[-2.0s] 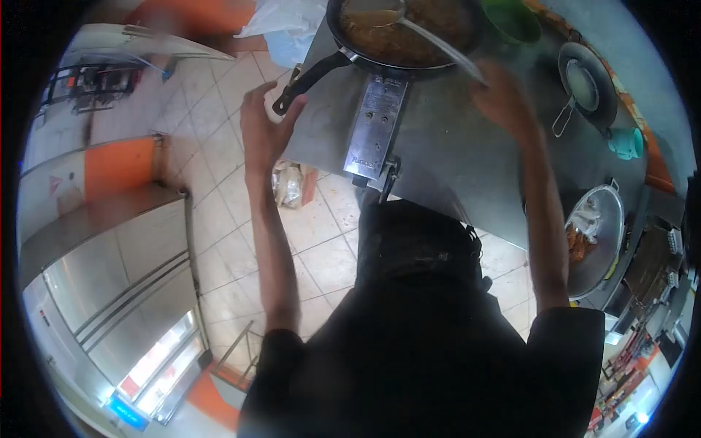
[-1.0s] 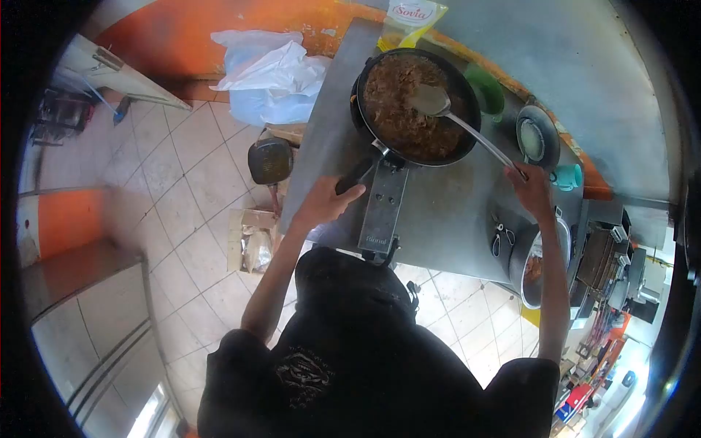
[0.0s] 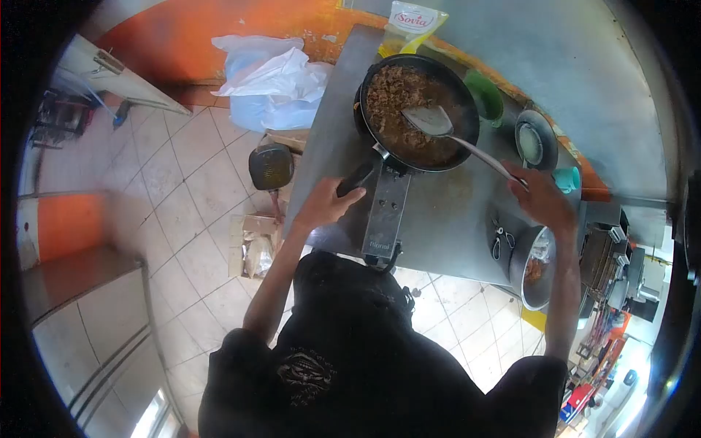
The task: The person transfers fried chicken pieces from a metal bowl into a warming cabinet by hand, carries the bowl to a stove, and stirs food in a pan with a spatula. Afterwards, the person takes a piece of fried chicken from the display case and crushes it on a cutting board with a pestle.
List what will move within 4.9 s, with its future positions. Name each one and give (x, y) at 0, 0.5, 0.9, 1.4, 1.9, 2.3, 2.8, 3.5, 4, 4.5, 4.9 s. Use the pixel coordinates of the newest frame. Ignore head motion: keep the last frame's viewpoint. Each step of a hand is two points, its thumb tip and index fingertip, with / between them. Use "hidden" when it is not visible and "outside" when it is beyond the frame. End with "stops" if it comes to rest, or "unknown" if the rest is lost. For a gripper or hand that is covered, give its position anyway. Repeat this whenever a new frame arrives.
long metal spatula: (466, 145) (450, 144) (505, 156) (484, 166) (479, 147) (527, 152) (458, 122) (501, 118) (450, 139) (459, 139) (477, 136)
left hand: (362, 191)/(351, 197) (365, 191)/(350, 200) (364, 192)/(348, 203) (361, 186)/(347, 194) (347, 179)/(329, 187) (350, 180)/(336, 187) (348, 181)/(330, 189) (351, 182)/(336, 188) (350, 182)/(339, 181) (350, 182)/(333, 187) (350, 179)/(334, 185)
right hand: (507, 178)/(500, 160) (494, 181)/(489, 164) (561, 176)/(559, 164) (535, 187)/(542, 180) (523, 193)/(528, 184) (581, 180)/(584, 171) (501, 155)/(507, 169) (546, 162)/(545, 144) (494, 172)/(493, 164) (509, 172)/(510, 170) (516, 163)/(525, 178)

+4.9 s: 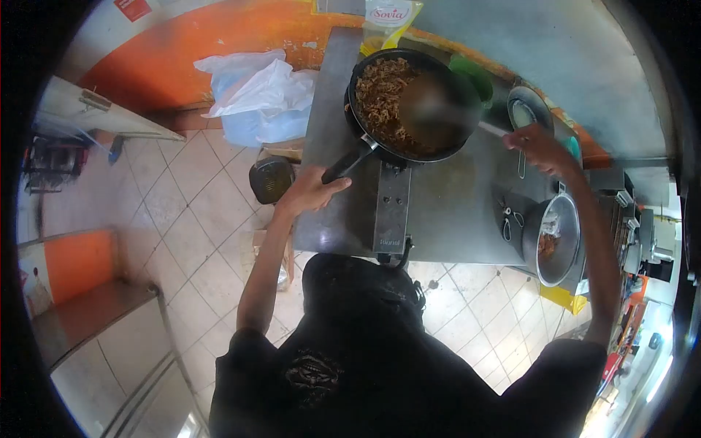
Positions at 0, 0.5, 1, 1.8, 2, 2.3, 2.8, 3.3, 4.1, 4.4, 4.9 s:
long metal spatula: (469, 119) (502, 89) (439, 52) (497, 137) (478, 151) (462, 160) (490, 140) (486, 139) (462, 114) (485, 114) (435, 135)
left hand: (349, 180)/(334, 189) (347, 182)/(334, 170) (346, 181)/(327, 185) (345, 178)/(332, 188) (346, 180)/(332, 191) (345, 180)/(327, 192) (340, 177)/(325, 186) (330, 171)/(314, 179) (335, 177)/(319, 183) (336, 177)/(323, 181) (339, 181)/(327, 183)
right hand: (512, 140)/(524, 154) (546, 90)/(556, 86) (507, 63)/(495, 49) (547, 126)/(565, 129) (532, 160)/(549, 161) (507, 194)/(520, 202) (553, 176)/(562, 176) (535, 155)/(546, 155) (512, 156)/(513, 151) (546, 160)/(546, 141) (489, 167)/(485, 154)

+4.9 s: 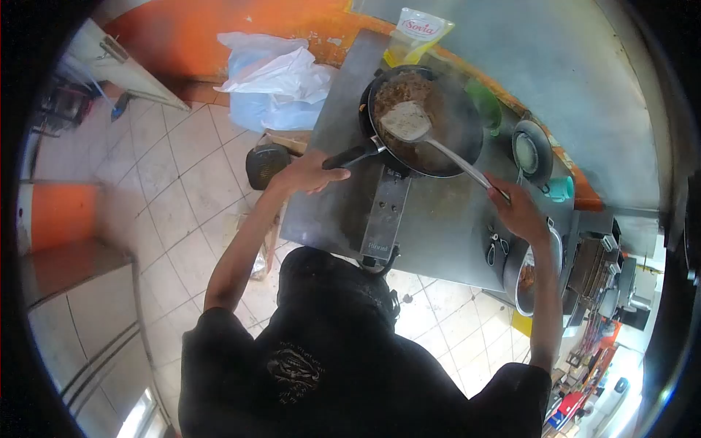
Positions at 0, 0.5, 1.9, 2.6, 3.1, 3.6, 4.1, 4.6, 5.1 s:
long metal spatula: (445, 150) (453, 152) (492, 138) (473, 120) (470, 140) (491, 166) (472, 172) (491, 161) (479, 150)
right hand: (491, 189)/(488, 176) (494, 191)/(496, 186) (556, 186)/(545, 162) (523, 172)/(521, 150) (517, 179)/(518, 176) (549, 163)/(563, 163) (512, 214)/(522, 212) (531, 216)/(539, 207) (526, 191)/(528, 181)

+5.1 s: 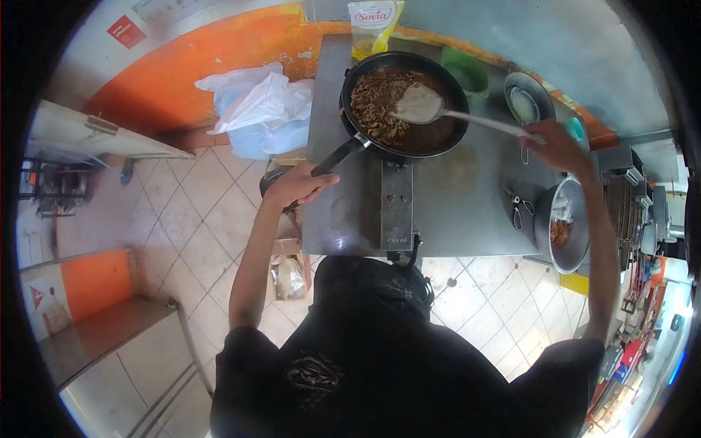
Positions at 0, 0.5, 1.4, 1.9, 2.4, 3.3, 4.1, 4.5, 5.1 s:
black frying pan with meat: (404, 104) (405, 104) (405, 104) (403, 102) (403, 102) (403, 103) (399, 103) (388, 93) (481, 146)
long metal spatula: (462, 116) (458, 101) (470, 135) (425, 123) (457, 102) (455, 104) (431, 129) (436, 145) (436, 145)
left hand: (337, 180)/(318, 188) (338, 179)/(320, 189) (341, 182)/(335, 180) (340, 184)/(335, 177) (341, 184)/(335, 172) (344, 182)/(328, 191) (333, 173)/(325, 182) (314, 165)/(300, 164) (582, 246)/(577, 240)
right hand: (522, 144)/(523, 132) (517, 129)/(512, 116) (531, 137)/(536, 133) (469, 160)/(475, 178) (508, 141)/(503, 128) (506, 128)/(500, 114) (453, 186)/(463, 171) (508, 293)/(512, 283) (538, 346)/(536, 343)

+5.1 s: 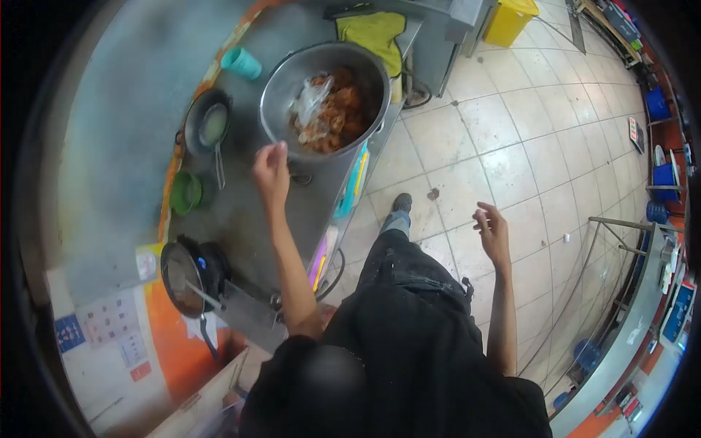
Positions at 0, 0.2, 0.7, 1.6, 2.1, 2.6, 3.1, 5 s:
clear plastic glove: (312, 99) (312, 96) (504, 39) (582, 12) outside hidden hidden hidden
left hand: (278, 148)/(277, 149) (307, 112)/(303, 111) (510, 42)/(507, 47) (583, 5)/(580, 5) outside unknown
right hand: (479, 212)/(478, 205) (495, 186)/(494, 181) (550, 84)/(548, 83) (605, 12)/(608, 14) outside unknown

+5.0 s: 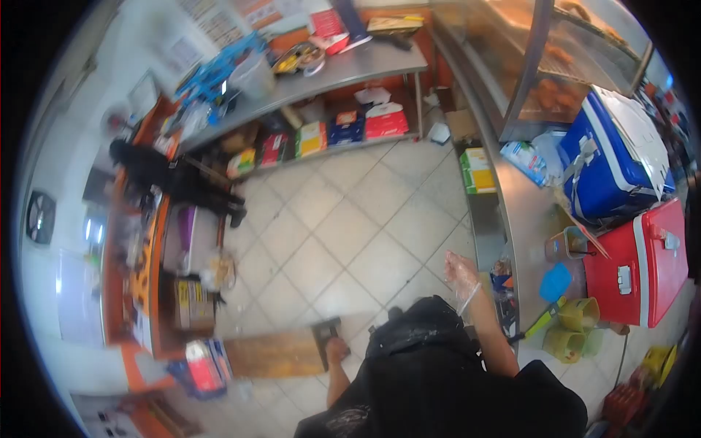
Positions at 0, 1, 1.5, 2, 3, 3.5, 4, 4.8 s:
clear plastic glove: (462, 279) (431, 71) (424, 49) (423, 34) outside outside outside outside
sliding glass cabinet door: (506, 53) (506, 53) outside outside outside stops
left hand: (342, 340)/(344, 339) (395, 6)/(394, 7) outside outside (386, 5)/outside (380, 8)/(384, 3) (376, 12)/(381, 8) (369, 10)/(374, 6)
right hand: (446, 255)/(445, 264) (422, 67)/(425, 70) (425, 46)/(423, 48) (418, 31)/(420, 35) outside outside outside outside

